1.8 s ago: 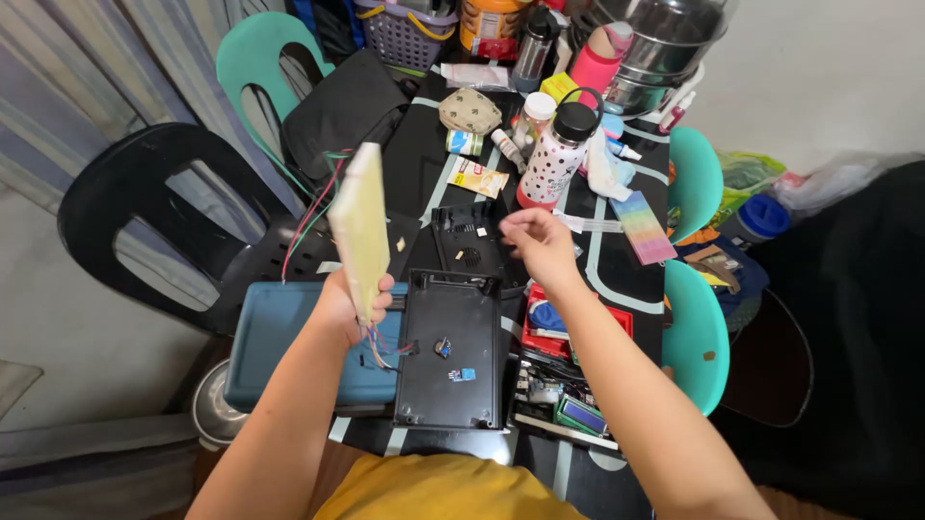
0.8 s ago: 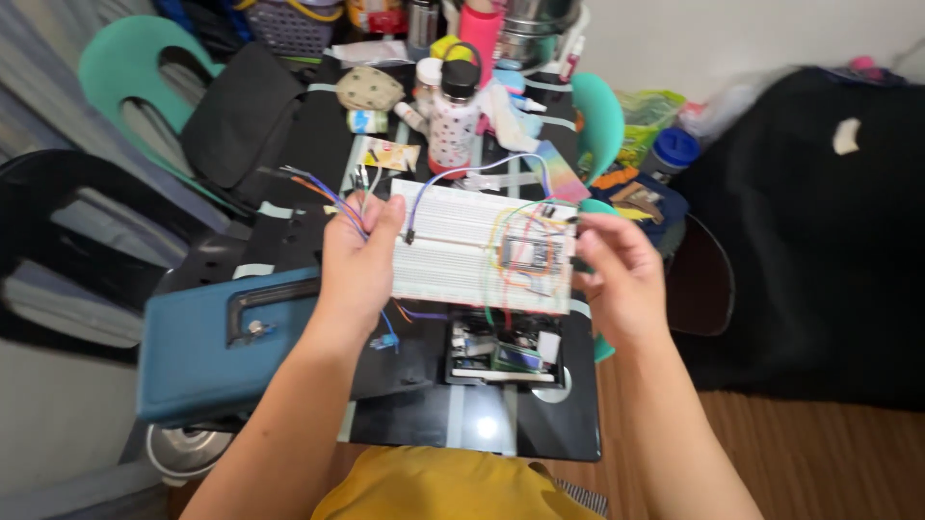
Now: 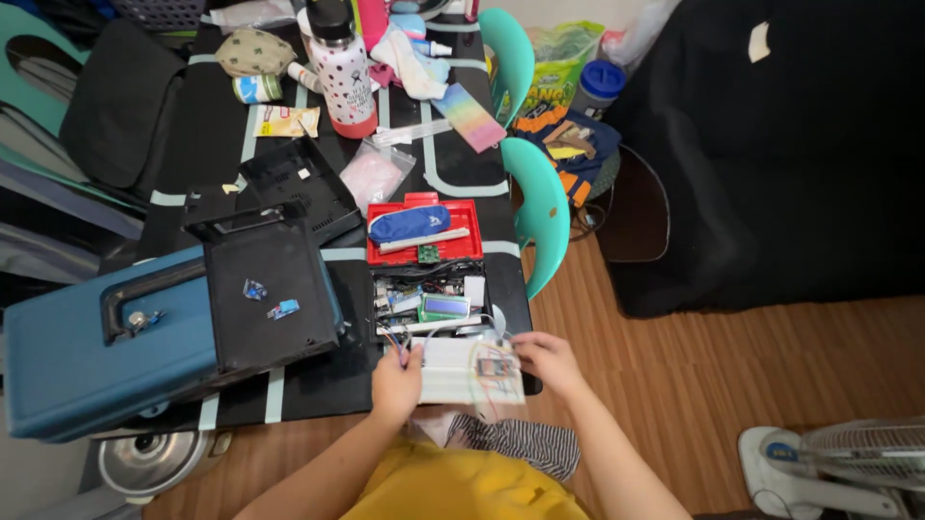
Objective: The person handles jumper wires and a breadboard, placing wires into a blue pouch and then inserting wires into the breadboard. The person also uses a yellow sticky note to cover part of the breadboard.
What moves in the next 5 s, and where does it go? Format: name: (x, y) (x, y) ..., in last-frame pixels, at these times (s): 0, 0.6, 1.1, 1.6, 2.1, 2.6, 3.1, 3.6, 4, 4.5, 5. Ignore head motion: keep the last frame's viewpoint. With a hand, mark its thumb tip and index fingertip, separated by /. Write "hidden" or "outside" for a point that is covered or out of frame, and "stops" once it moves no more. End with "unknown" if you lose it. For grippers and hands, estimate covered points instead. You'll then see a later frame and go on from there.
white breadboard: (465, 371) (451, 350) stops
bunch of colorful jumper wires: (400, 351) (396, 331) (399, 330) (407, 328) (418, 326) (443, 312) (447, 303) (437, 304) (427, 319) (410, 345) (413, 347)
left hand: (419, 350)/(411, 368) (417, 331)/(409, 339) (404, 324)/(427, 345) (416, 325)/(432, 346) (426, 327)/(431, 346) (446, 308)/(470, 330) (468, 303)/(479, 305) (445, 300)/(465, 332) (403, 271)/(430, 298) (439, 329)/(421, 337) (423, 331)/(425, 355)
right hand: (516, 347)/(513, 337) (500, 335)/(500, 323) (498, 326)/(500, 323) (495, 325)/(499, 325) (505, 320)/(510, 325) (514, 308)/(510, 307) (466, 312)/(466, 309) (446, 345)/(446, 306) (441, 355)/(447, 382) (497, 352)/(498, 343) (492, 330)/(498, 327)

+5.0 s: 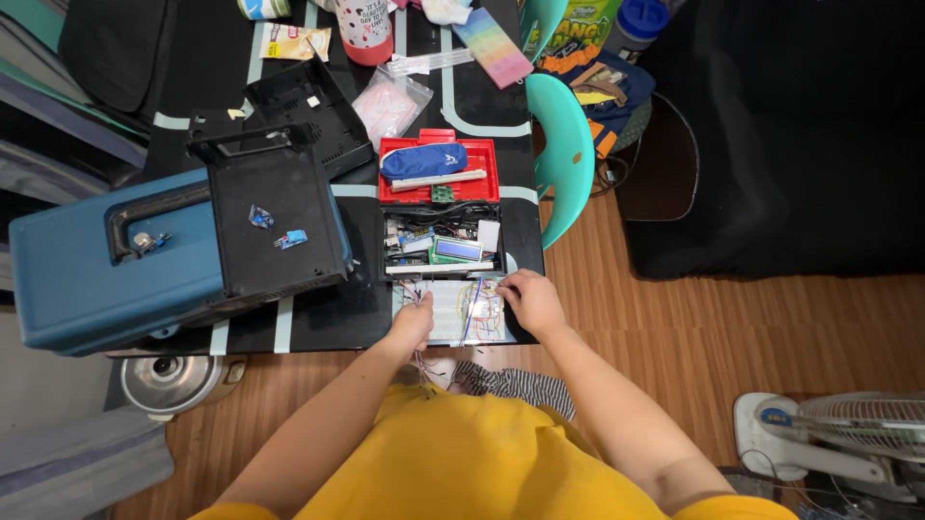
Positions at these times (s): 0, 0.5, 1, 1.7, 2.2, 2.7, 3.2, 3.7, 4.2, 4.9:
bunch of colorful jumper wires: (416, 306) (420, 300) (420, 298) (423, 296) (427, 303) (427, 289) (463, 286) (459, 284) (462, 284) (456, 292)
left hand: (426, 291)/(428, 314) (424, 294)/(438, 324) (426, 291)/(440, 327) (431, 291)/(443, 321) (435, 296)/(459, 325) (434, 281)/(455, 307) (498, 282)/(491, 270) (492, 274)/(488, 271) (488, 267)/(486, 271) (445, 246)/(476, 258)
right hand: (497, 291)/(502, 288) (501, 291)/(505, 285) (501, 290)/(508, 286) (508, 295)/(513, 290) (506, 294)/(511, 288) (520, 283)/(519, 283) (509, 271)/(503, 277) (496, 265)/(499, 277) (492, 265)/(498, 292) (536, 254)/(515, 262)

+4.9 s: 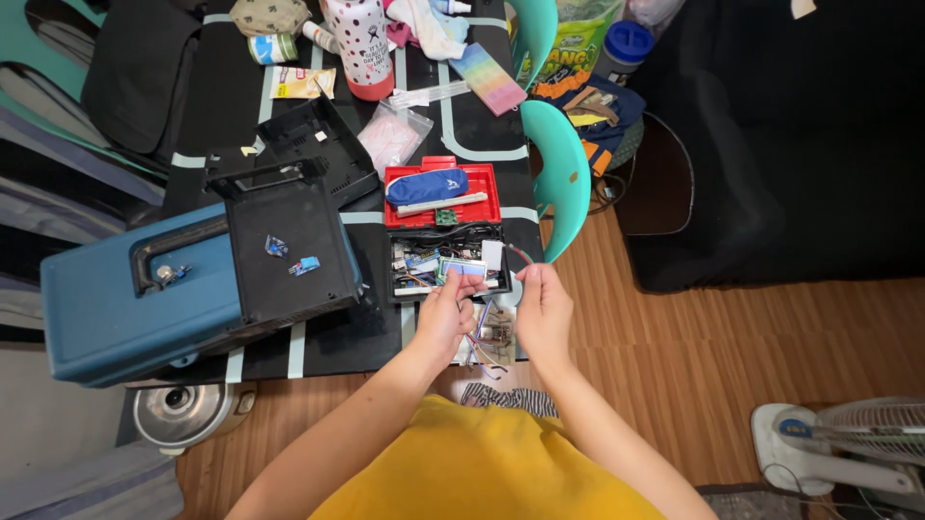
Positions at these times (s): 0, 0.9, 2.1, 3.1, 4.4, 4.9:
bunch of colorful jumper wires: (460, 312) (448, 298) (440, 322) (441, 320) (470, 316) (462, 324)
left hand: (447, 268)/(478, 278) (419, 255)/(440, 287) (453, 317)/(455, 328) (455, 317)/(449, 326) (472, 277)/(485, 293) (476, 261)/(465, 276)
right hand: (535, 272)/(516, 281) (457, 321)/(464, 335) (495, 314)/(499, 314) (496, 315)/(501, 316) (493, 289)/(484, 290) (450, 347)/(444, 323)

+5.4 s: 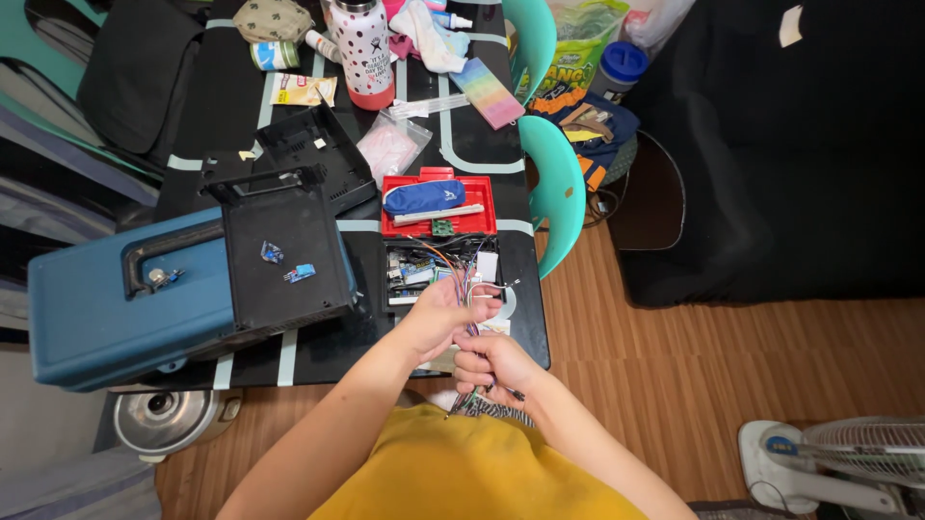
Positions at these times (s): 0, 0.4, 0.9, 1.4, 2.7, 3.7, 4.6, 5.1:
bunch of colorful jumper wires: (467, 315) (450, 303) (473, 331) (453, 301) (520, 280) (547, 211) (528, 303) (514, 298)
blue zippered pouch: (423, 196) (423, 196) (423, 196) (423, 196) (423, 196) (469, 198) (457, 364) (459, 375)
left hand: (486, 311)/(479, 282) (456, 255)/(455, 279) (482, 381)/(479, 333) (482, 295)/(456, 335) (478, 221)/(415, 180) (450, 232)/(433, 196) (473, 299)/(479, 298) (473, 307)/(485, 307)
right hand: (458, 338)/(469, 342) (458, 338)/(473, 357) (475, 354)/(482, 355) (511, 300)/(519, 256) (509, 270)/(504, 309) (517, 191)/(511, 220) (482, 308)/(481, 296) (481, 323)/(502, 325)

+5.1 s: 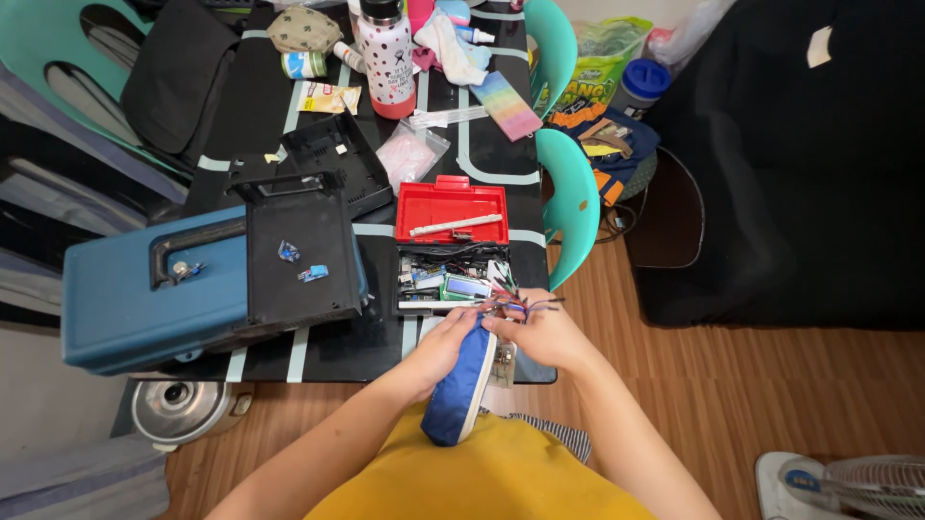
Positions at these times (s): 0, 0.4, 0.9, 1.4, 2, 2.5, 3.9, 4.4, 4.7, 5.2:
bunch of colorful jumper wires: (517, 306) (512, 310) (487, 375) (519, 318) (531, 309) (527, 301) (500, 311) (469, 346) (456, 357) (457, 366)
blue zippered pouch: (460, 380) (451, 385) (427, 343) (461, 322) (461, 322) (467, 324) (470, 339) (466, 372) (455, 382) (462, 378)
left hand: (477, 314)/(490, 315) (470, 319)/(475, 318) (407, 279)/(415, 291) (457, 287)/(445, 268) (454, 338)/(437, 279) (464, 333)/(440, 280) (466, 346)/(442, 289) (473, 390)/(444, 313) (476, 393)/(443, 329) (471, 374)/(454, 339)
right hand: (484, 330)/(504, 332) (487, 331)/(496, 329) (458, 393)/(478, 396) (494, 325)/(496, 324) (493, 306)/(500, 318) (495, 293)/(498, 325) (466, 334)/(474, 332) (461, 397)/(471, 381) (453, 412)/(463, 401) (473, 379)/(467, 364)

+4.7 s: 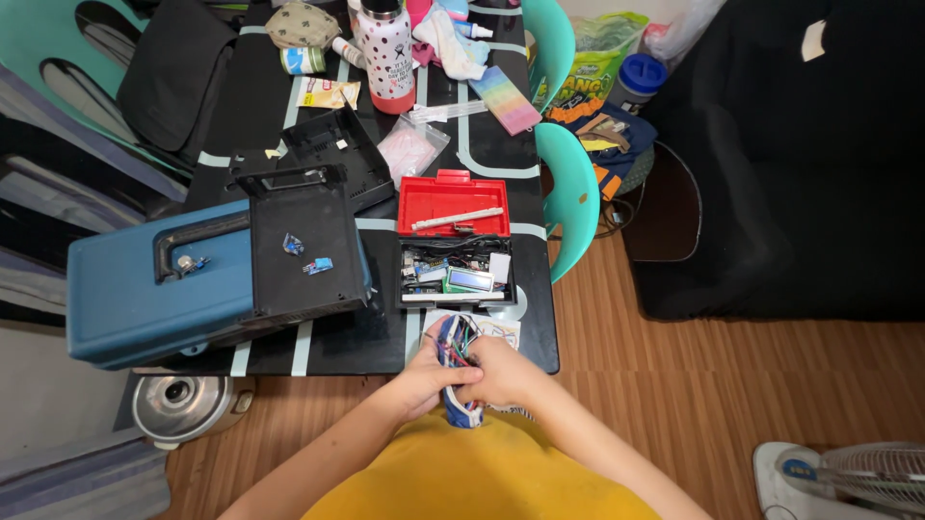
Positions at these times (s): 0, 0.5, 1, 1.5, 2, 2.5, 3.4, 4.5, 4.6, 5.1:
bunch of colorful jumper wires: (461, 347) (462, 356) (460, 344) (463, 352) (445, 385) (445, 383) (449, 384) hidden hidden hidden
blue zippered pouch: (460, 371) (466, 367) (477, 367) (460, 391) (455, 396) (449, 397) (445, 399) (428, 229) stops
left hand: (480, 381)/(446, 320) (475, 363)/(457, 329) (481, 364)/(469, 322) (463, 375)/(473, 338) (450, 383)/(478, 356) (473, 351)/(490, 348) (474, 360)/(497, 359) (413, 239)/(389, 243) (426, 258)/(395, 238) (466, 375)/(470, 340)
right hand: (459, 400)/(468, 390) (478, 367)/(471, 353) (471, 349)/(506, 323) (476, 359)/(481, 353) (459, 359)/(456, 356) (473, 373)/(477, 370) (486, 374)/(492, 362) (517, 339)/(512, 334) (515, 338)/(511, 335) (514, 330)/(519, 328)

